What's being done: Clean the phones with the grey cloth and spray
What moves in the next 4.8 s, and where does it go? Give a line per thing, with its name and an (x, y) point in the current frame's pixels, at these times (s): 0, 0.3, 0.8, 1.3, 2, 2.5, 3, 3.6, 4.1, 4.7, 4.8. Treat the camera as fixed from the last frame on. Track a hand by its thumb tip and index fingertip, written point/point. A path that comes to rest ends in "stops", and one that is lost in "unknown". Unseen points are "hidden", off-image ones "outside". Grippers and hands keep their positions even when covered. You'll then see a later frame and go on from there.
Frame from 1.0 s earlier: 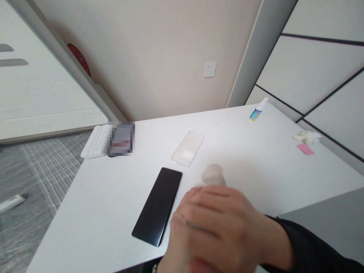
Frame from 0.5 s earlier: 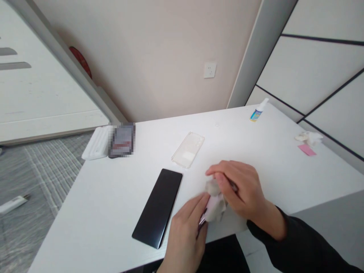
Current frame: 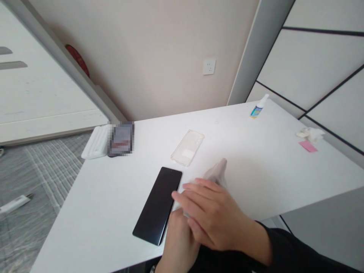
lilac Samsung phone: (206, 190) (203, 204) (202, 200) (202, 200) (202, 200) (188, 196) (189, 210) (190, 222) (193, 224) (196, 219) (196, 219)
grey cloth: (215, 176) (226, 162) (217, 197) (224, 179) (225, 156) (219, 203) (233, 217) (241, 208) (240, 209) (238, 211) (238, 211)
left hand: (201, 208)/(209, 216) (204, 209)/(211, 210) (205, 202)/(207, 210) (202, 209)/(204, 219) (207, 206)/(210, 210) (169, 190)/(185, 181) (166, 188)/(188, 176) (168, 192)/(190, 178) (171, 190)/(197, 179) (175, 189)/(202, 186) (176, 190)/(202, 186)
right hand: (192, 208)/(178, 189) (198, 196)/(191, 177) (207, 173)/(197, 169) (193, 202)/(185, 193) (202, 186)/(193, 179) (213, 181)/(216, 199) (232, 185)/(230, 207) (236, 177)/(235, 197) (236, 178)/(235, 197) (233, 181)/(234, 200) (233, 180)/(234, 201)

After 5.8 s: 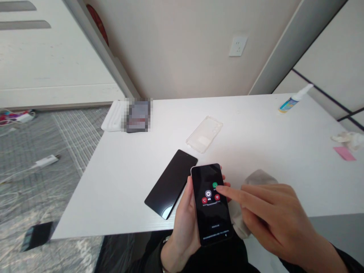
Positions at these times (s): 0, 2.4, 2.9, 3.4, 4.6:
lilac Samsung phone: (211, 203) (199, 200) (201, 206) (204, 215) (210, 207)
grey cloth: (251, 197) (221, 222) (226, 216) (202, 177) (186, 182)
left hand: (193, 174)/(219, 172) (206, 185)/(217, 178) unknown
right hand: (242, 200)/(218, 191) (170, 248)/(163, 231) (179, 254)/(155, 255) (231, 190)/(213, 170) (193, 231)/(192, 195)

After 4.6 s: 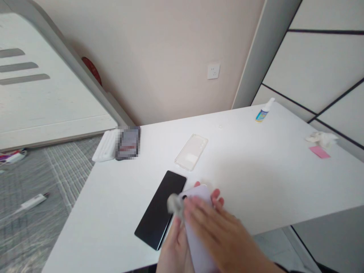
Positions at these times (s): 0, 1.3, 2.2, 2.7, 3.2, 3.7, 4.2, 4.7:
lilac Samsung phone: (198, 229) (182, 150) (191, 156) (188, 159) (184, 151) (187, 153) (191, 156) (201, 172)
grey cloth: (176, 205) (241, 143) stops
clear phone case: (192, 152) (192, 152) (194, 159) (189, 160) (184, 152) (187, 154) (191, 156) (201, 172)
left hand: (179, 205)/(201, 194) (196, 151)/(191, 139) (207, 159)/(203, 144) (181, 165)/(180, 148) (179, 157)/(167, 140) (176, 153)/(170, 143) (175, 151)/(178, 159) (193, 196)/(191, 171)
right hand: (184, 260)/(179, 218) (210, 147)/(195, 129) (205, 160)/(200, 141) (211, 161)/(203, 143) (206, 152)/(196, 141) (205, 153)/(197, 142) (208, 144)/(202, 134) (207, 151)/(200, 148)

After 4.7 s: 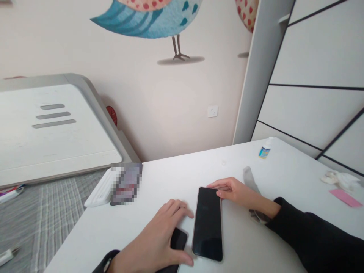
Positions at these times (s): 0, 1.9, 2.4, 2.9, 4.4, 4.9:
lilac Samsung phone: (208, 223) (198, 263) outside outside outside outside
grey cloth: (251, 186) (246, 211) (209, 252) (215, 250) (213, 227) (204, 243)
clear phone case: (208, 223) (198, 263) outside outside outside outside
right hand: (213, 195)/(206, 190) (241, 200)/(240, 191) (215, 235)/(204, 225) (221, 217)/(219, 220) (218, 264)/(204, 270) (209, 272)/(191, 266)

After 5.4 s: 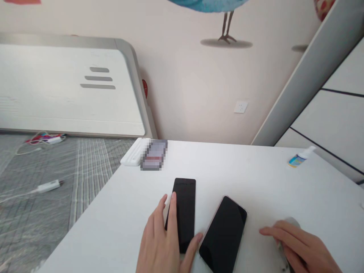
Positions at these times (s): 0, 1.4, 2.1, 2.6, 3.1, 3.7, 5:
black curved-edge phone: (183, 212) (225, 230) (222, 231) stops
grey cloth: (287, 239) (257, 232) (242, 218) (262, 232) (298, 219) (276, 242) (264, 227)
small white spray bottle: (300, 158) (300, 158) (300, 158) (300, 158) (300, 158) (300, 158) (295, 174)
left hand: (193, 233)/(175, 200) (214, 253)/(212, 215) (194, 260)/(204, 234) (217, 261)/(226, 219) (244, 215)/(261, 217) outside/(267, 252) (224, 206)/(227, 176)
right hand: (280, 242)/(263, 234) (235, 214)/(221, 194) (231, 201)/(223, 192) (268, 213)/(256, 200) (322, 188)/(312, 184) (319, 250)/(306, 245) (285, 161)/(274, 160)

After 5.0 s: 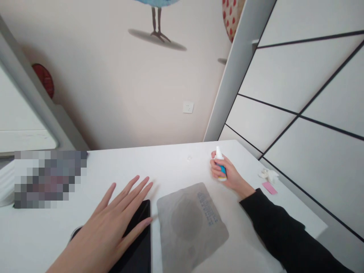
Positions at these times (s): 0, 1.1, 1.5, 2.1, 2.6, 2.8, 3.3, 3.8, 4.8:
small white spray bottle: (221, 165) (205, 197) (209, 206) (211, 211) (216, 220) (218, 222) (248, 198) (225, 210) hidden
left hand: (152, 222)/(154, 185) (152, 221)/(155, 189) (152, 221)/(155, 191) stops
right hand: (211, 156)/(206, 156) (198, 209)/(189, 198) (199, 209)/(190, 206) (201, 214)/(195, 211) (205, 220)/(200, 222) (208, 221)/(201, 223) (256, 212)/(237, 198) (228, 183)/(229, 224) (209, 209)/(230, 215)

